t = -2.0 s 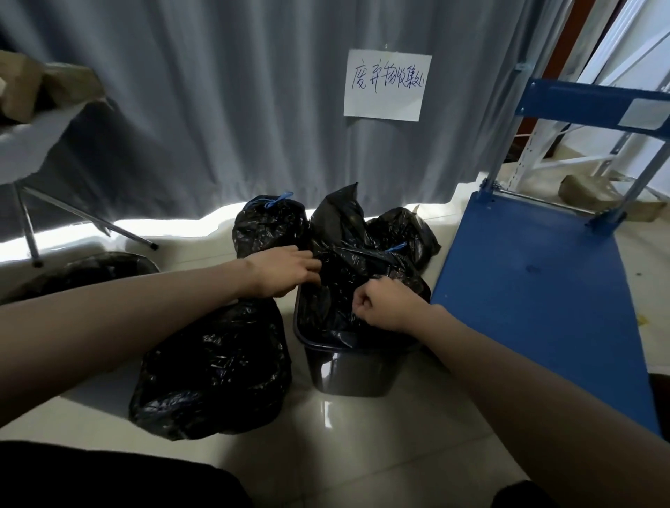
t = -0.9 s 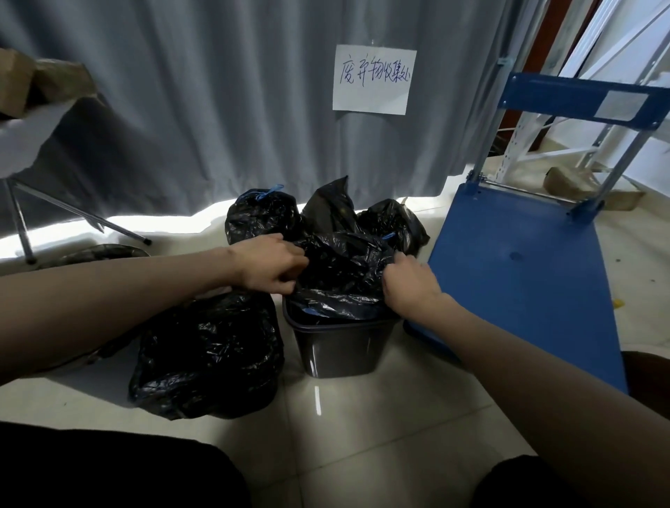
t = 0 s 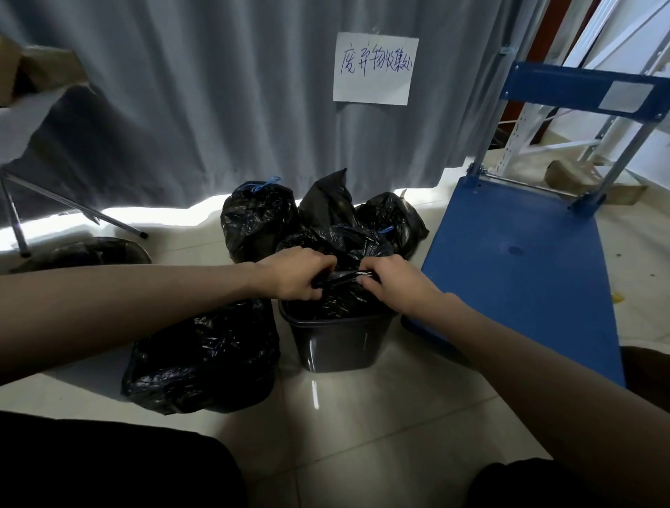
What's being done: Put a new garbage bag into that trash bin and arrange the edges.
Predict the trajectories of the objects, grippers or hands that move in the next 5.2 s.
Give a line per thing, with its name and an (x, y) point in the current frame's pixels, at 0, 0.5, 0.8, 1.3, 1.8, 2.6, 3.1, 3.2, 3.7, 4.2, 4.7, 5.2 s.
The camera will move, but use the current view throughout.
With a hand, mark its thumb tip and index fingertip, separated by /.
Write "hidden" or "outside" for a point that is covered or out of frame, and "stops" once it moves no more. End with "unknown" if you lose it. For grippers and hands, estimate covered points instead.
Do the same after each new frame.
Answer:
black plastic bin liner: (341, 266) (338, 272) (338, 273) (338, 278) (344, 274) (362, 269) (358, 270) (361, 272) (363, 276) (360, 281) (360, 284) (359, 278)
dark gray rectangular trash bin: (339, 313) (339, 313) (339, 313) (339, 313) (339, 313) (359, 307) stops
left hand: (325, 293)/(325, 279) (296, 305)/(301, 294) (290, 322)/(299, 312) (290, 321)/(291, 319) (336, 323)/(326, 303) (307, 300)/(327, 279) (305, 275)/(311, 279) (314, 274)/(318, 275) (339, 308)/(334, 295) (318, 283)/(323, 279) (353, 267)/(356, 263) (334, 271)/(337, 259)
right hand: (358, 278)/(362, 281) (372, 306)/(374, 301) (375, 323)/(377, 321) (387, 331)/(390, 332) (406, 284)/(408, 289) (410, 286)/(412, 274) (382, 292)/(392, 292) (381, 285)/(396, 295) (382, 302)/(369, 293) (361, 299)/(361, 284) (372, 281)/(378, 274) (374, 288)/(381, 284)

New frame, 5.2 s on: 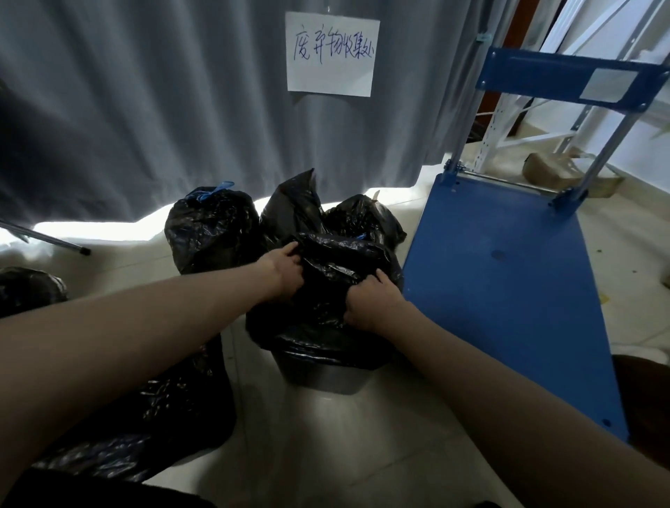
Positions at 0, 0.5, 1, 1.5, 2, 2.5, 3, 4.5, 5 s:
black plastic bin liner: (326, 300) (324, 296) (326, 298) (325, 301) (330, 301) (326, 304) (328, 303) (329, 297) (306, 297)
dark gray rectangular trash bin: (325, 334) (325, 334) (325, 334) (325, 334) (325, 334) (325, 334) (325, 334) (324, 339) (302, 340)
left hand: (296, 293)/(301, 277) (303, 344)/(302, 338) (306, 327)/(302, 330) (295, 331)/(281, 312) (288, 311)/(293, 302) (298, 310)/(300, 299) (287, 300)/(294, 295) (310, 317)/(306, 291) (283, 343)/(251, 306)
right hand: (342, 312)/(351, 306) (330, 343)/(332, 341) (341, 328)/(344, 324) (314, 325)/(327, 331) (317, 332)/(328, 317) (336, 320)/(345, 307) (357, 322)/(365, 297) (380, 308)/(378, 293) (376, 314)/(364, 301)

